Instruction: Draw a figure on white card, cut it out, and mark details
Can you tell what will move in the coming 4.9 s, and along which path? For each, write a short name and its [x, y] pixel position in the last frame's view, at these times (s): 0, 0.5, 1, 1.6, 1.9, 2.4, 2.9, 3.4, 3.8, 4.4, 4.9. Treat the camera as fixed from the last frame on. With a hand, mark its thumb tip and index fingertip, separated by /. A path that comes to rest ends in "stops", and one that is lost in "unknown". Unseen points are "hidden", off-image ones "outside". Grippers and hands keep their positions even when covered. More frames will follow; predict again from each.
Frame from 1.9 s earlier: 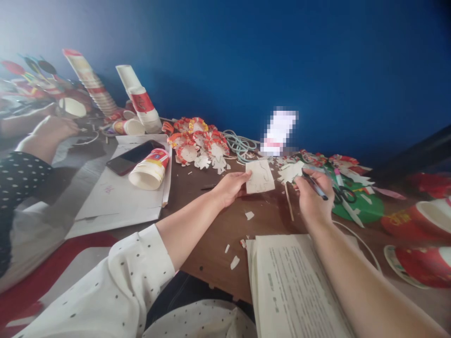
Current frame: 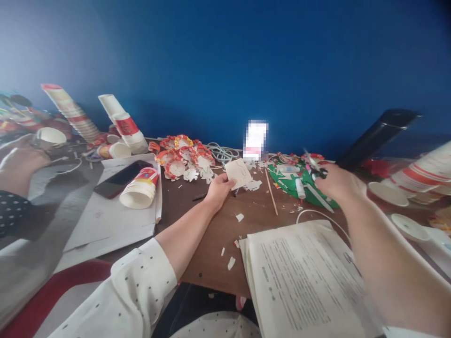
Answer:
white card: [238, 173] [240, 156] stops
black-handled scissors: [314, 168] [266, 163] [259, 173] [255, 173] stops
left hand: [239, 180]/[238, 176] [244, 163]/[240, 157] [242, 161]/[238, 159] [243, 162]/[239, 157] [242, 162]/[237, 153] [244, 162]/[239, 157] stops
right hand: [311, 176]/[314, 168] [258, 167]/[260, 161] [252, 172]/[252, 174] [249, 175]/[250, 176] stops

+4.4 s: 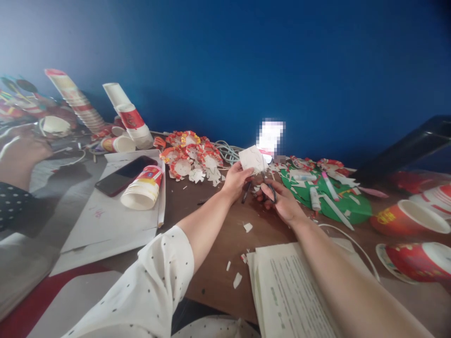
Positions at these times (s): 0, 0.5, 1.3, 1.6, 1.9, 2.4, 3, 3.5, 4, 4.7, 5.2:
white card: [252, 160] [250, 159] [266, 175] [266, 166] [249, 159] stops
black-handled scissors: [268, 185] [267, 184] [294, 167] [296, 170] [267, 183] stops
left hand: [257, 168]/[252, 161] [255, 167]/[250, 160] [262, 172]/[255, 173] [263, 174]/[254, 174] [254, 167]/[251, 165] [254, 167]/[253, 165] stops
right hand: [261, 185]/[258, 184] [259, 185]/[258, 183] [279, 173]/[285, 165] [285, 168]/[286, 168] [260, 183]/[259, 182] [260, 184]/[258, 181] [258, 186]/[255, 183] stops

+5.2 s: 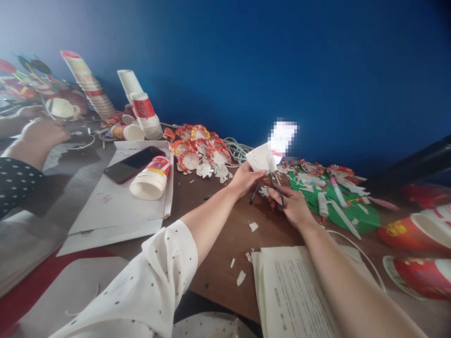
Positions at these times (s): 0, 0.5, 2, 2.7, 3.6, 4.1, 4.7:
right hand: [267, 188]/[262, 184] [267, 189]/[263, 184] [267, 187]/[264, 186] [268, 187]/[266, 192] [271, 187]/[268, 190] [270, 187]/[271, 198] [270, 187]/[271, 198]

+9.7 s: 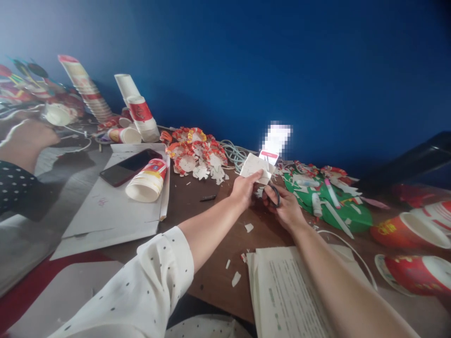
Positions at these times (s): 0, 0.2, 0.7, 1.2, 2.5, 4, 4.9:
right hand: [264, 187]/[266, 197] [266, 185]/[266, 197] [266, 186]/[267, 197] [265, 186]/[267, 198] [263, 187]/[264, 198] [261, 188]/[256, 187] [262, 187]/[258, 190]

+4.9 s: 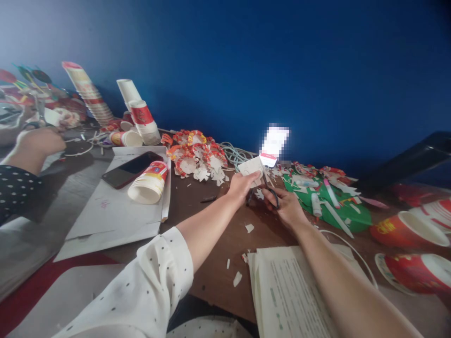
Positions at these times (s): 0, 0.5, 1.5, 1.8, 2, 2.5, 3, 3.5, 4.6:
right hand: [262, 187]/[258, 190] [261, 188]/[256, 189] [260, 188]/[262, 200] [259, 188]/[261, 200] [259, 188]/[261, 200] [258, 187]/[262, 202] [258, 187]/[262, 200] [261, 186]/[263, 197] [266, 190]/[261, 189]

